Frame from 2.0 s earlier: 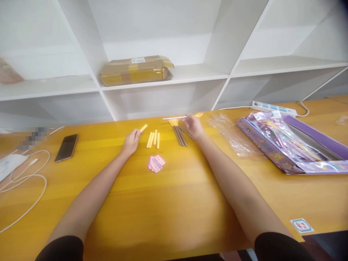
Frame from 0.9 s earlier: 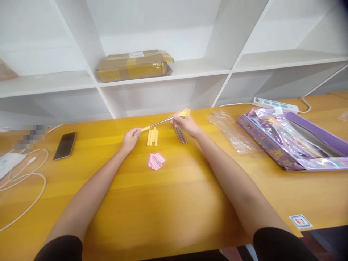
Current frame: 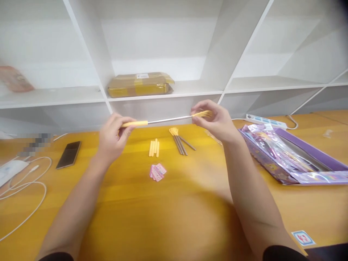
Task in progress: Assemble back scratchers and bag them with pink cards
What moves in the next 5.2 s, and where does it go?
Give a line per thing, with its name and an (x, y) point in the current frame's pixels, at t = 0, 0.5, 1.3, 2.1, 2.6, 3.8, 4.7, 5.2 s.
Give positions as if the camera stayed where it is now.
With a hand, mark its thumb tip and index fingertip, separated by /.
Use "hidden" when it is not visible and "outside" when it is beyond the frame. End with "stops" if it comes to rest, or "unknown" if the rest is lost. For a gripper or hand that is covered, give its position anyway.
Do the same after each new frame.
yellow handle grip: (134, 124) (124, 127) (130, 132) (138, 137) (137, 134) (92, 120) (96, 121) hidden
telescopic metal rod with yellow claw: (179, 118) (187, 117) (189, 123) (173, 133) (172, 131) (169, 115) (169, 115) (167, 130)
left hand: (133, 126)/(134, 123) (126, 131)/(125, 125) (132, 136)/(129, 130) (142, 138)/(139, 134) (139, 136)/(137, 133) (93, 122)/(93, 121) (97, 122)/(96, 121) unknown
right hand: (190, 119)/(193, 112) (199, 123)/(214, 115) (194, 128)/(208, 122) (171, 139)/(186, 135) (171, 138)/(178, 129) (226, 107)/(226, 110) (223, 109)/(222, 109) (208, 126)/(211, 126)

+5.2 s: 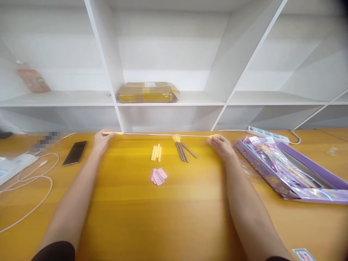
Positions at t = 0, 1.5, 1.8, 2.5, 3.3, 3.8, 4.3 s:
yellow handle grip: hidden (133, 137) (148, 137) (142, 139) stops
telescopic metal rod with yellow claw: (170, 136) (173, 133) (167, 133) (160, 136) stops

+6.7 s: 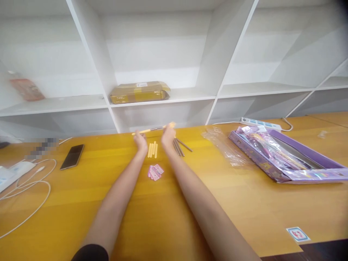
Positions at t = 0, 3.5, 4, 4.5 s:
yellow handle grip: (141, 132) (111, 138) stops
left hand: (132, 129)/(136, 136) (114, 133)/(114, 141) (111, 132)/(113, 140) (115, 131)/(115, 140)

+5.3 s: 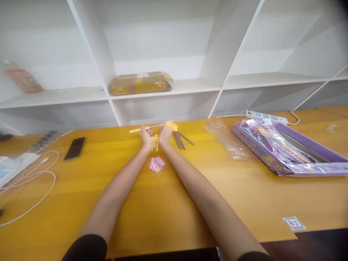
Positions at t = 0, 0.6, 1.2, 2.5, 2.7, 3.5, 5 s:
yellow handle grip: (139, 130) (140, 132) (154, 131) (148, 128) (146, 124) (157, 119) (183, 120)
telescopic metal rod with yellow claw: (161, 125) (159, 129) (169, 120) (151, 111) (146, 110) (159, 104) (165, 112)
clear plastic bag: hidden hidden hidden (239, 127) (225, 125) (147, 117) (132, 107)
left hand: (137, 123)/(142, 133) (144, 124)/(146, 135) (153, 128)/(153, 133) (149, 125)/(150, 128) (151, 126)/(147, 121) (163, 126)/(163, 124) (132, 98)/(128, 102)

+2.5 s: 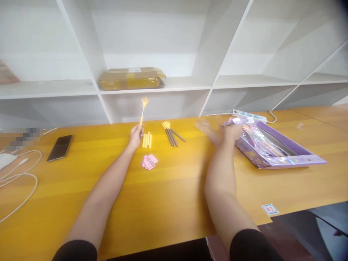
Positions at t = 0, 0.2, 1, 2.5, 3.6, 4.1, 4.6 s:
yellow handle grip: (140, 125) (139, 122) (150, 116) (176, 117) (174, 120) (169, 118) (157, 111)
telescopic metal rod with yellow claw: (144, 109) (138, 107) (151, 101) (158, 109) (155, 114) (153, 111) (131, 102)
clear plastic bag: (226, 125) (214, 123) (140, 114) (124, 104) (134, 105) (138, 106) (119, 100)
left hand: (141, 123)/(142, 126) (144, 123)/(140, 118) (156, 123)/(156, 122) (124, 94)/(119, 98) (140, 100)/(134, 102) (145, 102)/(138, 102) (117, 91)/(114, 95)

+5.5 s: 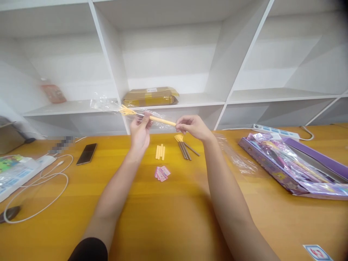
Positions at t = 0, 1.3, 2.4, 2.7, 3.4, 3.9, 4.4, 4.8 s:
yellow handle grip: (163, 121) (152, 120) (159, 122) (161, 124) (163, 126) (164, 129) (163, 133) (164, 144)
telescopic metal rod with yellow claw: (135, 113) (133, 109) (145, 108) (146, 109) (145, 105) (149, 105) (152, 111) (160, 126)
clear plastic bag: (130, 112) (147, 119) (151, 113) (151, 113) (149, 110) (150, 108) (153, 114) (160, 131)
left hand: (149, 111)/(145, 114) (150, 112)/(150, 117) (168, 121)/(164, 123) (171, 127)/(167, 123) (172, 134)/(167, 123) (169, 139)/(167, 129) (165, 142)/(167, 135) (165, 138)/(163, 138)
right hand: (174, 127)/(177, 128) (174, 142)/(167, 121) (165, 128)/(169, 128) (166, 128)/(170, 127) (166, 128)/(176, 134) (168, 132)/(172, 138) (168, 138)/(171, 142) (170, 152)/(171, 151)

